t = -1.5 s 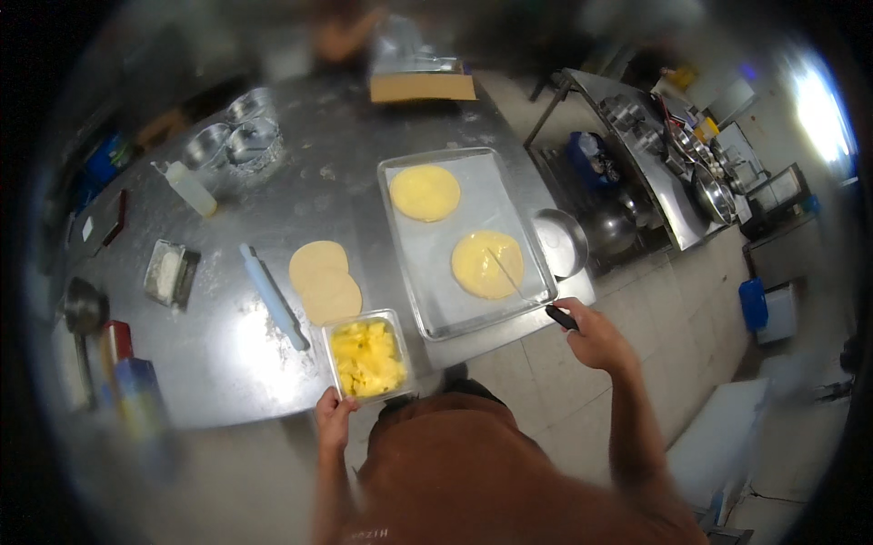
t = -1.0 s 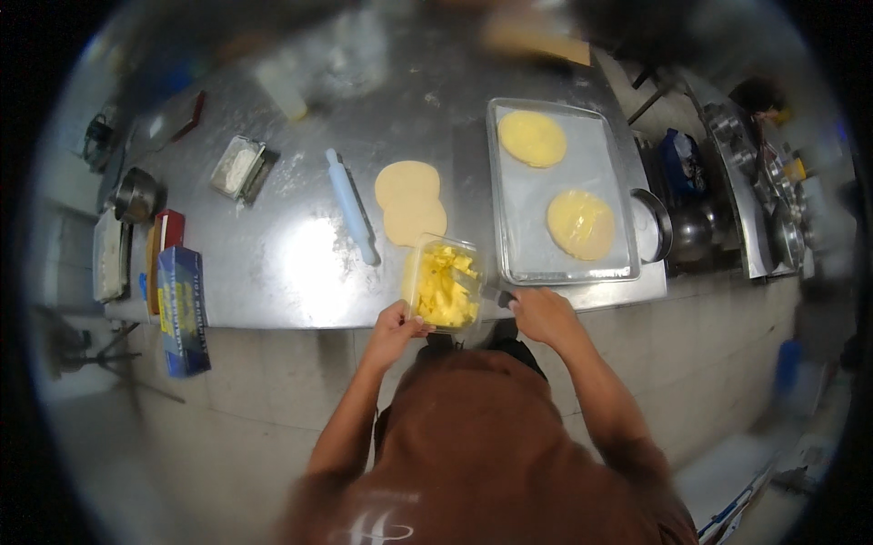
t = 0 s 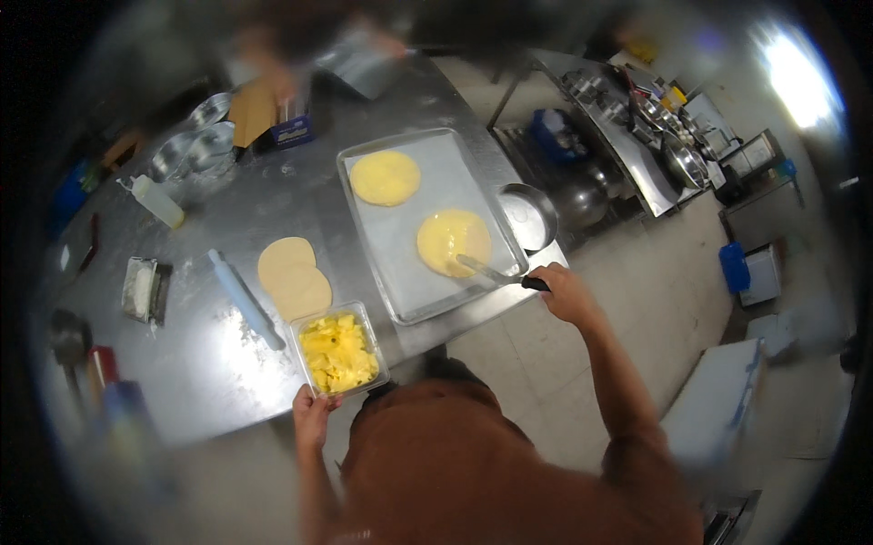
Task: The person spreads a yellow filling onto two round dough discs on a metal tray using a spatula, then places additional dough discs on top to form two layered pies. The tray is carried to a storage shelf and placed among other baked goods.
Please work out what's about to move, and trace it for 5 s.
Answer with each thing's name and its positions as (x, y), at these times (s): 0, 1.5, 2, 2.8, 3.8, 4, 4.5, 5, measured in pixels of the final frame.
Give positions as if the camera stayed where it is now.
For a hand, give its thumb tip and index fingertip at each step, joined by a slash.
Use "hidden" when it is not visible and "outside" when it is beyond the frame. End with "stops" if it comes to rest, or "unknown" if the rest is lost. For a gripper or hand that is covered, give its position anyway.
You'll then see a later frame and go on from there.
metal spatula with black handle: (505, 278) (503, 250) (458, 296) (394, 344) (509, 254) (502, 265) (516, 257) (512, 261)
left hand: (323, 393)/(323, 392) (332, 394)/(332, 396) (333, 390)/(335, 389) (341, 387)/(340, 391) (331, 396)/(332, 398) (332, 397)/(332, 399) (331, 404)/(332, 397) (329, 406)/(332, 400)
right hand: (541, 293)/(533, 277) (549, 252)/(537, 244) (499, 293)/(481, 284) (423, 344)/(410, 347) (549, 284)/(533, 265) (541, 287)/(524, 267) (559, 274)/(542, 259) (557, 281)/(536, 266)

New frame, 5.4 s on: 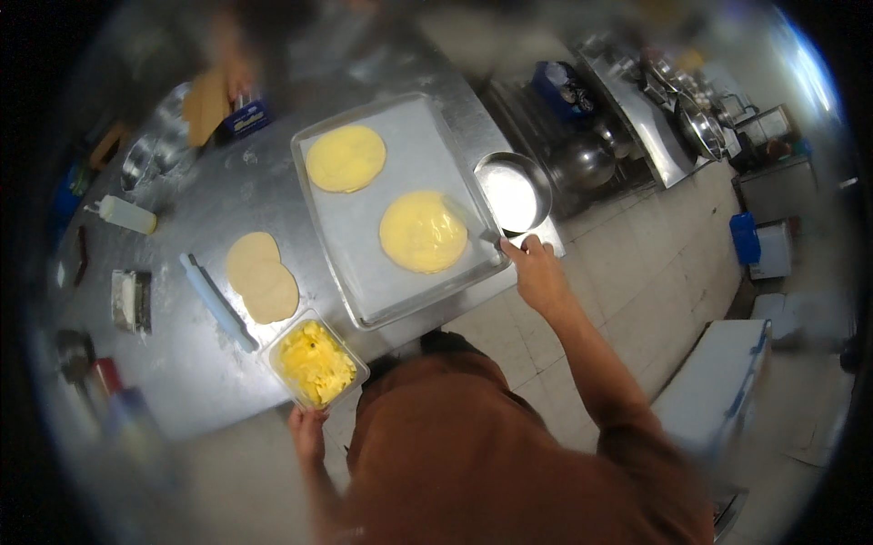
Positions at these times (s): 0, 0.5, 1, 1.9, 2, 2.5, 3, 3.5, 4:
metal spatula with black handle: (488, 233) (483, 251) (474, 274) (478, 229) (477, 244) (493, 210) (473, 196) (407, 304) (328, 407)
left hand: (309, 404)/(314, 397) (309, 405)/(315, 399) (308, 406)/(310, 395) (291, 412)/(303, 406) (295, 423)/(308, 417) (314, 428)/(328, 423) (347, 421)/(354, 420) (360, 425)/(361, 424) (351, 442)/(358, 449)
right hand: (529, 267)/(510, 246) (529, 281)/(509, 258) (516, 299)/(498, 274) (536, 228)/(508, 221) (530, 225)/(504, 226) (531, 187)/(509, 193) (500, 191)/(477, 195) (451, 294)/(426, 277) (367, 384)/(355, 364)

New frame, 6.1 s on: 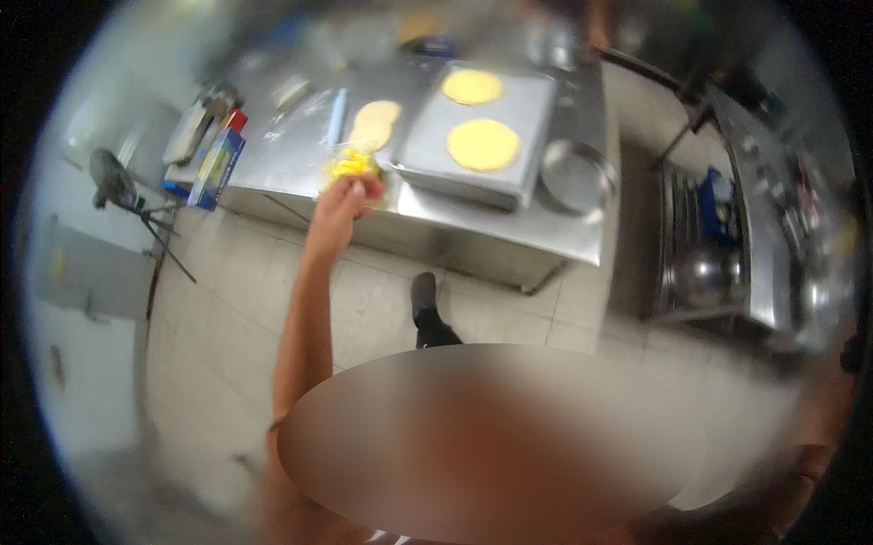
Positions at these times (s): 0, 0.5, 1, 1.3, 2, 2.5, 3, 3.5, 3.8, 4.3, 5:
plain dough disc: (371, 134) (383, 162) (378, 134) (421, 110) (464, 128) (499, 144) (459, 115) (475, 182) (482, 166) (486, 146) (486, 161)
left hand: (358, 187)/(371, 184) (364, 154)/(360, 151) (375, 128)/(376, 131) (393, 89)/(403, 90) (444, 162)/(461, 174) (438, 146)/(454, 168) (421, 102)/(465, 108) (450, 175)/(462, 182) (432, 159)/(447, 163) (466, 156)/(471, 145) (461, 174)/(461, 164)

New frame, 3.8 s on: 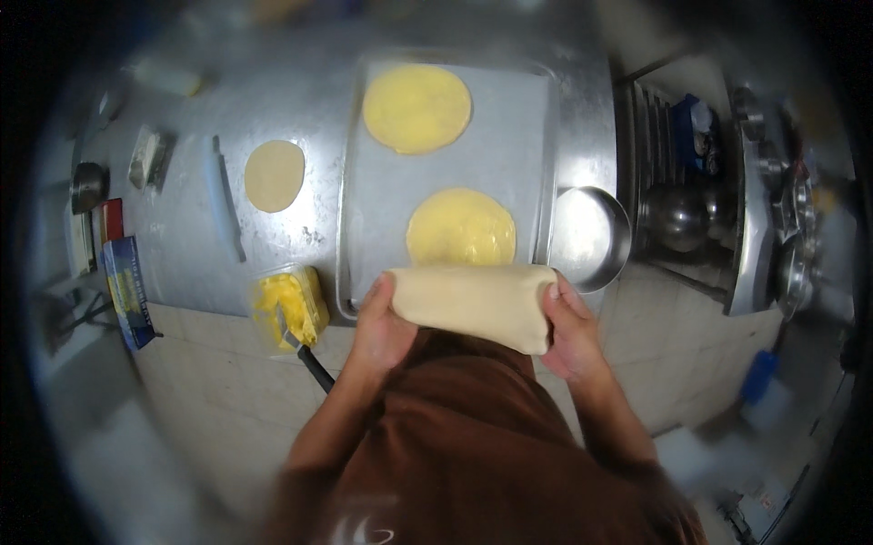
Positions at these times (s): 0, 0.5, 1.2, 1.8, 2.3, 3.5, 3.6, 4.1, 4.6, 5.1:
plain dough disc: (471, 305) (465, 243) stops
left hand: (386, 275)/(406, 265) (436, 263)/(432, 213) (429, 272)/(420, 233) (447, 271)/(458, 229) (444, 259)/(445, 209) (469, 261)/(480, 212) (475, 256)/(490, 210) (433, 305)/(447, 276) (438, 311)/(450, 285) (409, 297)/(421, 263)
right hand: (546, 288)/(524, 269) (496, 244)/(489, 202) (487, 270)/(501, 230) (482, 259)/(469, 232) (469, 247)/(463, 215) (505, 255)/(497, 228) (506, 258)/(497, 231) (512, 297)/(497, 268) (500, 310)/(485, 285) (516, 272)/(510, 240)

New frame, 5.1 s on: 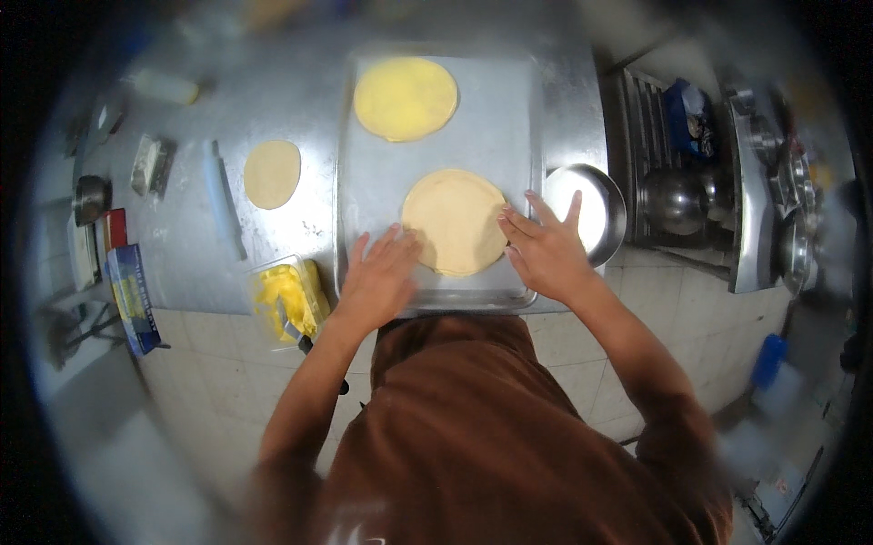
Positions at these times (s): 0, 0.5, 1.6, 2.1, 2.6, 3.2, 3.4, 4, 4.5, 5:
plain dough disc: (271, 174) (271, 174) (271, 174) (271, 174) (293, 172) (277, 157) (317, 152) (423, 143) (402, 110) (402, 93)
left hand: (406, 283)/(416, 248) (379, 263)/(373, 227) (425, 270)/(439, 258) (258, 173)/(262, 158) (269, 172)/(257, 173) (272, 169)/(267, 171) (295, 166)/(288, 158) (362, 142)/(406, 140) (354, 128)/(367, 109) (364, 114)/(375, 96)
right hand: (512, 253)/(503, 221) (505, 241)/(497, 208) (488, 276)/(457, 260) (497, 286)/(469, 271) (492, 234)/(465, 211) (302, 163)/(300, 126) (337, 188)/(345, 171) (472, 128)/(439, 103) (469, 108)/(453, 85) (432, 103)/(432, 76)

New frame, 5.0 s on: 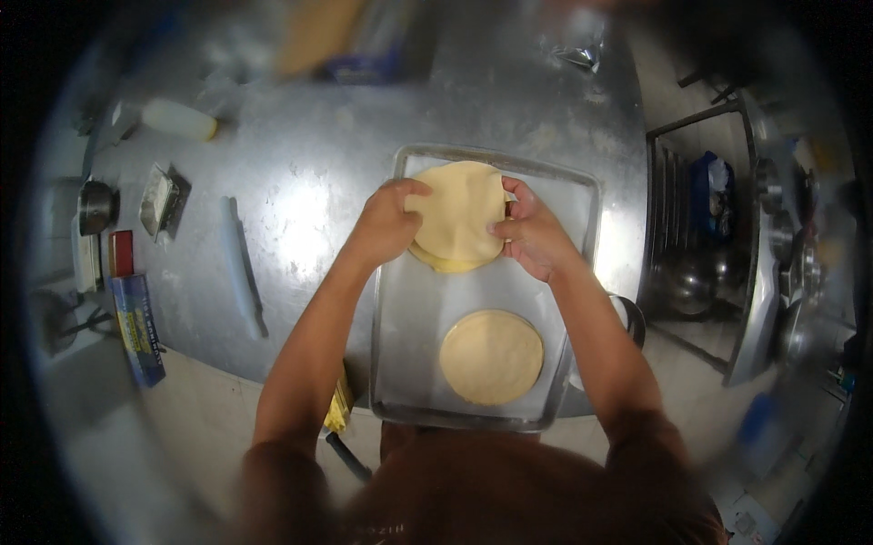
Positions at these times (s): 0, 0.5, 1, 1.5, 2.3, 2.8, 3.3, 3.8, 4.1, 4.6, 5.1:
plain dough disc: (457, 213) (458, 216) (457, 216) (453, 220) (440, 203) (408, 171) stops
left hand: (409, 218)/(422, 194) (445, 239)/(453, 195) (441, 245)/(451, 190) (416, 273)/(430, 272) (392, 248)/(414, 232) (402, 235)/(416, 204) (425, 200)/(433, 167) (374, 145)/(388, 105) (359, 207)/(382, 191) (328, 282)/(326, 256) (345, 260)/(340, 247)
right hand: (487, 228)/(487, 184) (497, 232)/(491, 190) (470, 251)/(467, 208) (468, 273)/(455, 278) (511, 245)/(493, 226) (494, 226)/(474, 203) (470, 203)/(454, 188) (475, 182)/(454, 163) (411, 205)/(387, 175) (390, 201)/(372, 167) (416, 152)/(412, 106)

